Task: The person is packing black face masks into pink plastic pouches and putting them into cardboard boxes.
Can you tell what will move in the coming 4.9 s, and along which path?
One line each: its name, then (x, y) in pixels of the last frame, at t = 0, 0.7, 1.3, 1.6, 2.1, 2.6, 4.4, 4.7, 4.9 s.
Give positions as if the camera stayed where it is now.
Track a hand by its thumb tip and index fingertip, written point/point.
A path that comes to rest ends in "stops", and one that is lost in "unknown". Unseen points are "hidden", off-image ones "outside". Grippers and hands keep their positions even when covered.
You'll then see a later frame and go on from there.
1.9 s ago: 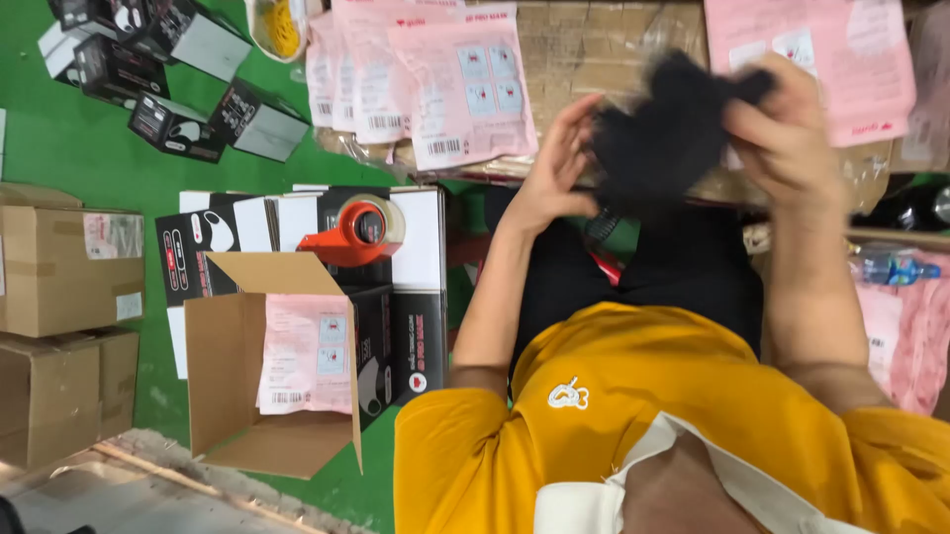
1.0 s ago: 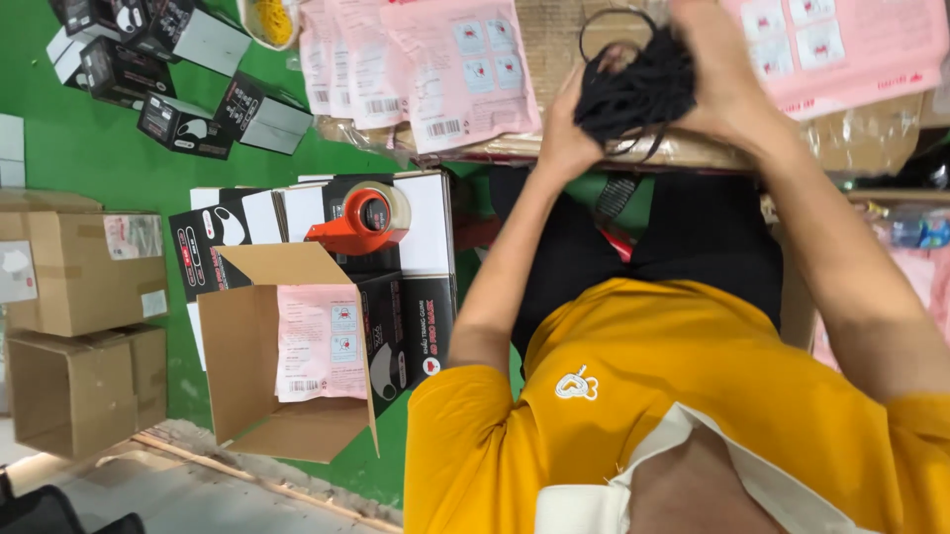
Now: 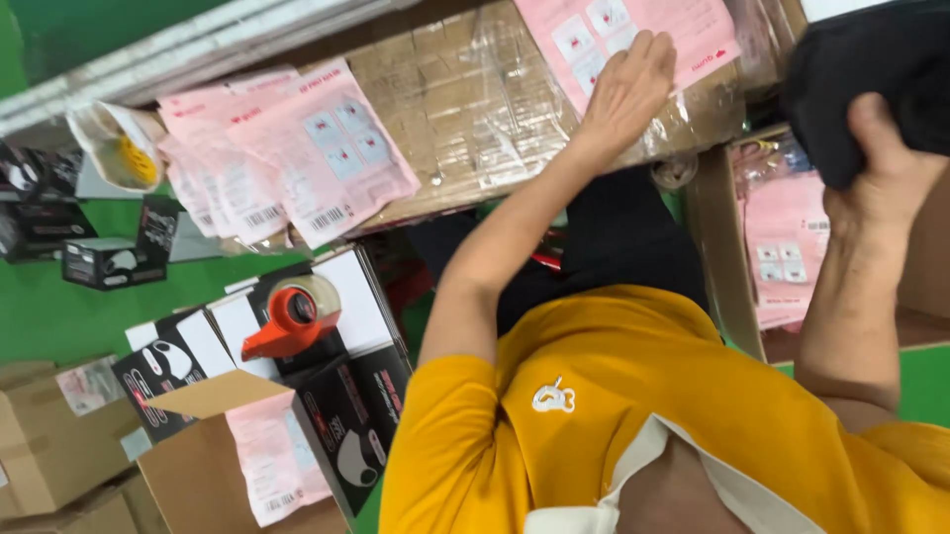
bundle of black face masks: (868, 82) (772, 87) (722, 131) hidden hidden hidden hidden hidden hidden
pink plastic pouch: (626, 37) (652, 60) (672, 121) (648, 134) (627, 126) (454, 99) (312, 289) (339, 359) (332, 439)
bunch of filled pink pouches: (330, 153) (330, 153) (330, 153) (330, 153) (330, 153) (330, 153) (309, 324) (344, 422) (347, 464)
left hand: (657, 73)/(657, 61) (658, 67)/(664, 49) (714, 145)/(709, 32) (659, 144)/(659, 112) (628, 135)/(610, 126) (367, 105)/(355, 113) (313, 425)/(214, 408) outside outside
right hand: (844, 110)/(883, 71) (739, 101)/(780, 62) (720, 155)/(711, 100) (687, 138)/(667, 114) (668, 111)/(677, 108) (469, 153)/(478, 72) (326, 244)/(305, 224) (315, 321)/(285, 311) (310, 430)/(280, 431)

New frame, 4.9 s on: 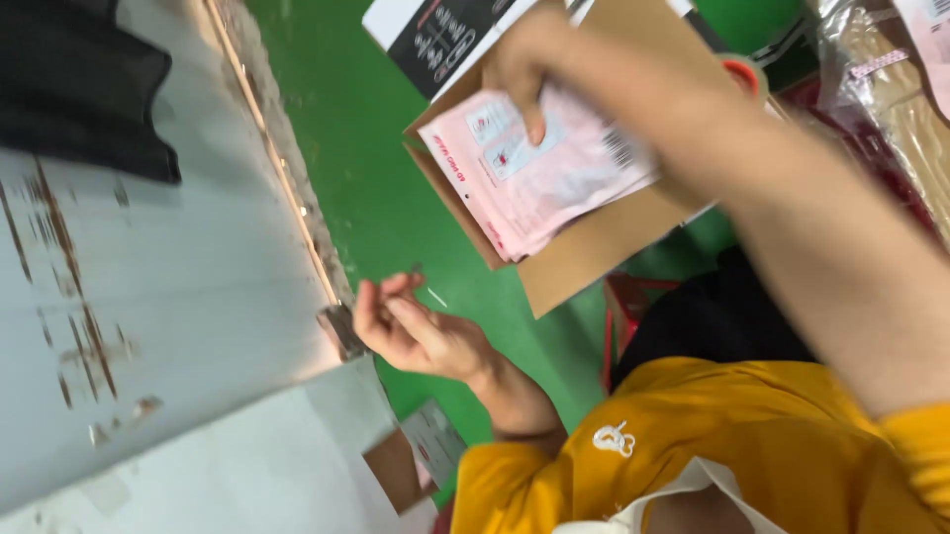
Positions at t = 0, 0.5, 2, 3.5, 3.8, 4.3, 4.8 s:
pink plastic pouch: (537, 163) (558, 153) hidden hidden hidden hidden hidden
bunch of filled pink pouches: outside outside (589, 150) (632, 175) (584, 169) (611, 167) (566, 179)
black and white cardboard mask box: (572, 178) (572, 178) (572, 178) (618, 185) (583, 181) (606, 191) (604, 195)
left hand: (392, 303)/(364, 287) (644, 353)/(632, 348) (497, 290)/(445, 293) (613, 226)/(583, 154) (594, 223)/(562, 155) (606, 230)/(593, 164) (610, 225)/(551, 149)
right hand: (555, 137)/(551, 100) (602, 114)/(594, 52) (586, 137)/(547, 85) (574, 199)/(537, 143) (560, 204)/(531, 143) (700, 48)/(679, 15) (603, 198)/(545, 140)

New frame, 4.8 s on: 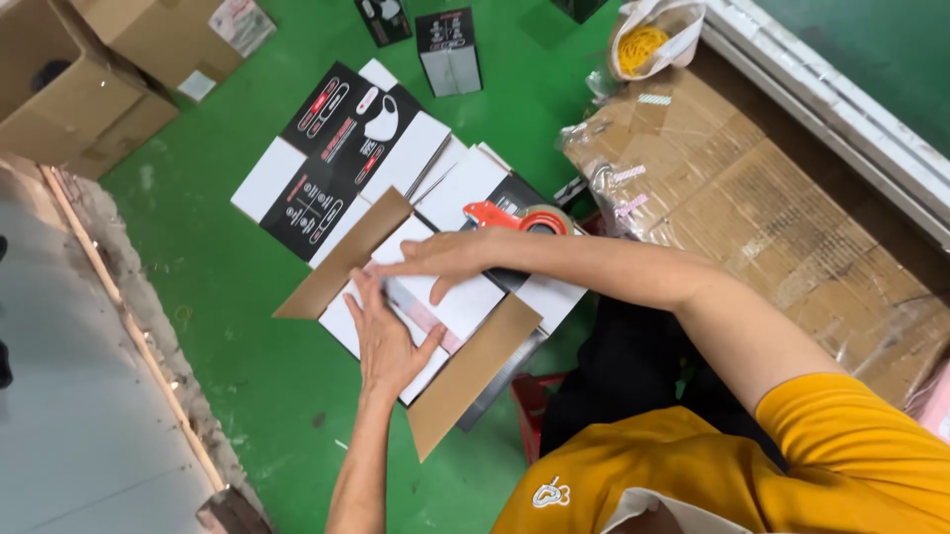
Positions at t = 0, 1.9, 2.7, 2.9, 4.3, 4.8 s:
black and white cardboard mask box: (416, 309) (408, 287) (418, 308) (416, 303) hidden hidden
orange tape dispenser: (522, 225) (522, 225) (522, 225) (522, 225) (544, 226) (550, 215)
left hand: (444, 326)/(378, 273) (404, 322)/(330, 331) (381, 320)/(341, 311) (382, 318)/(345, 303) unknown

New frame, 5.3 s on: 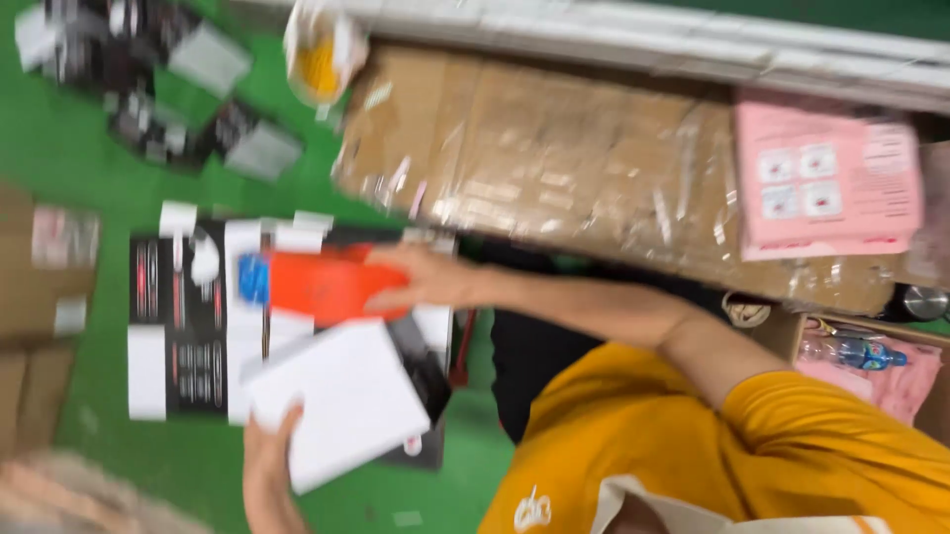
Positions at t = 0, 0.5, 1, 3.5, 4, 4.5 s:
black and white cardboard mask box: (344, 398) (349, 381) (354, 365) hidden hidden (307, 366)
orange tape dispenser: (324, 285) (374, 343) (322, 354) hidden hidden (274, 400)
right hand: (371, 310)/(367, 282) (395, 346)/(377, 331) (361, 368)/(348, 350) unknown

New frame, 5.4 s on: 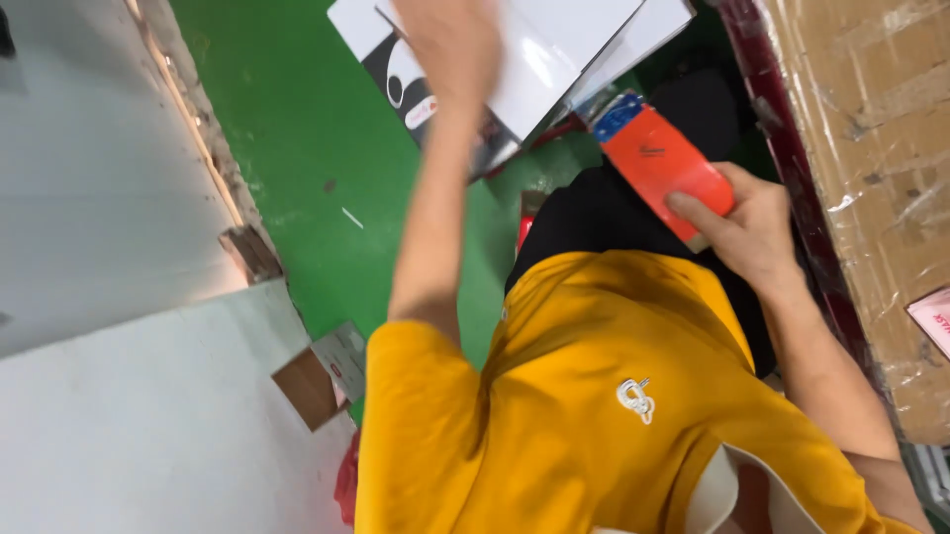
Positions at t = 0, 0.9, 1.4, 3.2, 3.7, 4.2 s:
black and white cardboard mask box: (512, 59) outside hidden hidden hidden hidden
orange tape dispenser: (661, 163) (778, 204) outside outside stops
black and white cardboard mask box: hidden (617, 73) (607, 112) (703, 69) (565, 22) (547, 37)
left hand: (491, 16)/outside (499, 24)/outside (677, 88)/outside unknown
right hand: (678, 198)/(685, 181) (773, 256)/(808, 213) (908, 167)/outside (716, 95)/outside outside (549, 27)/outside

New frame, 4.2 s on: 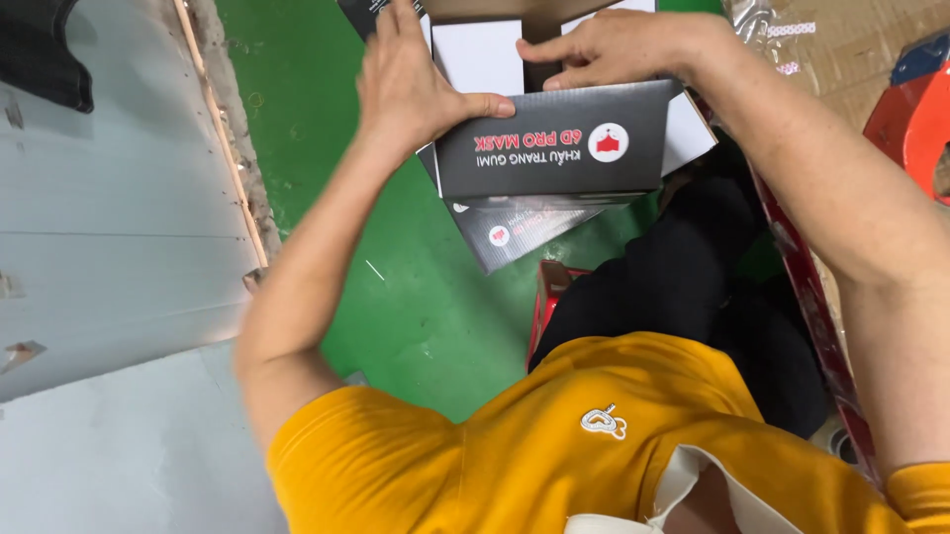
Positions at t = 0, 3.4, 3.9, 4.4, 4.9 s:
orange tape dispenser: (914, 122) hidden hidden (654, 54) (640, 44)
black and white cardboard mask box: (549, 107) (557, 80) (521, 92) (522, 80) (513, 57)
left hand: (504, 139)/(438, 41) (449, 90)/(436, 67) (421, 79)/(413, 54) (468, 125)/(495, 44) (503, 173)/(483, 67)

